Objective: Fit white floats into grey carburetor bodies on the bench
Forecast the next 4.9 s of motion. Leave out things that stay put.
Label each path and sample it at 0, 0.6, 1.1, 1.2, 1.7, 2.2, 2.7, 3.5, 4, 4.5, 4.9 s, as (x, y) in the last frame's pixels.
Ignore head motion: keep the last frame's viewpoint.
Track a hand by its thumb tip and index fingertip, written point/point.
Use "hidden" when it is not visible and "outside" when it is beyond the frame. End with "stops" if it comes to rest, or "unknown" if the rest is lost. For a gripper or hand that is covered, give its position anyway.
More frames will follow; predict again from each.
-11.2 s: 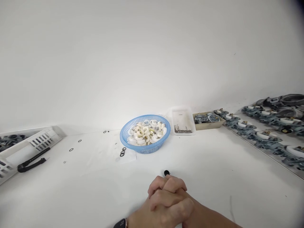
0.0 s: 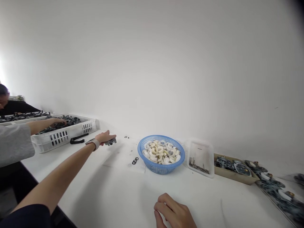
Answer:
grey carburetor body: (111, 141) (156, 190) (163, 193) (160, 193) (143, 189) (131, 190) (129, 189) (124, 186) (127, 185) (131, 184) (135, 183)
white plastic float: hidden hidden hidden hidden hidden hidden (175, 152) (165, 184) (154, 196) (157, 199) (158, 198)
left hand: (115, 137)/(112, 138) (153, 179)/(153, 170) (156, 205)/(159, 182) (153, 212)/(156, 185) (151, 218)/(156, 193) outside/(156, 196) (153, 227)/(160, 196) (154, 227)/(156, 194) (154, 219)/(155, 194) (156, 208)/(155, 197) (156, 208)/(154, 198)

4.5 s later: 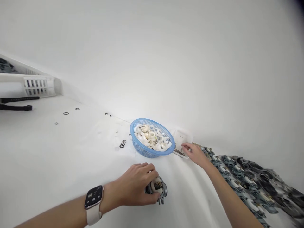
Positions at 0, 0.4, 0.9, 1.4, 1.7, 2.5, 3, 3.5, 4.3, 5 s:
left hand: (157, 194)/(155, 183) (157, 193)/(155, 185) (157, 193)/(155, 184) (156, 191)/(159, 184) (158, 191)/(162, 184) (159, 190)/(162, 185) (158, 191)/(162, 184) (158, 191)/(162, 184) (158, 191)/(162, 185) (154, 198)/(161, 182)
right hand: (183, 148)/(181, 148) (173, 148)/(174, 147) (179, 148)/(178, 149) (165, 176)/(162, 177) (165, 175)/(163, 176) (166, 177)/(164, 176) (167, 177)/(166, 177) (167, 178)/(165, 178) (169, 179)/(165, 181) (169, 187)/(162, 181)

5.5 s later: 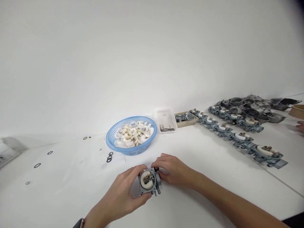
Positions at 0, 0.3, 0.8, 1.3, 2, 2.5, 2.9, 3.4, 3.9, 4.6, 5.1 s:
small metal hinge pin: hidden hidden hidden hidden hidden hidden (155, 163) (151, 170) (152, 172) (153, 173) (152, 176)
left hand: (146, 193)/(149, 171) (145, 194)/(149, 172) (146, 193)/(149, 170) (146, 195)/(149, 171) (146, 190)/(147, 170) (146, 189)/(148, 175) (147, 186)/(148, 176) stops
right hand: (159, 171)/(153, 172) (159, 169)/(153, 171) (158, 171)/(154, 165) (162, 171)/(156, 169) (157, 167)/(152, 165) (156, 165)/(151, 164) (156, 166)/(149, 165) (153, 169)/(147, 168) (152, 170)/(149, 168) (154, 173)/(148, 171) (154, 185)/(148, 173)

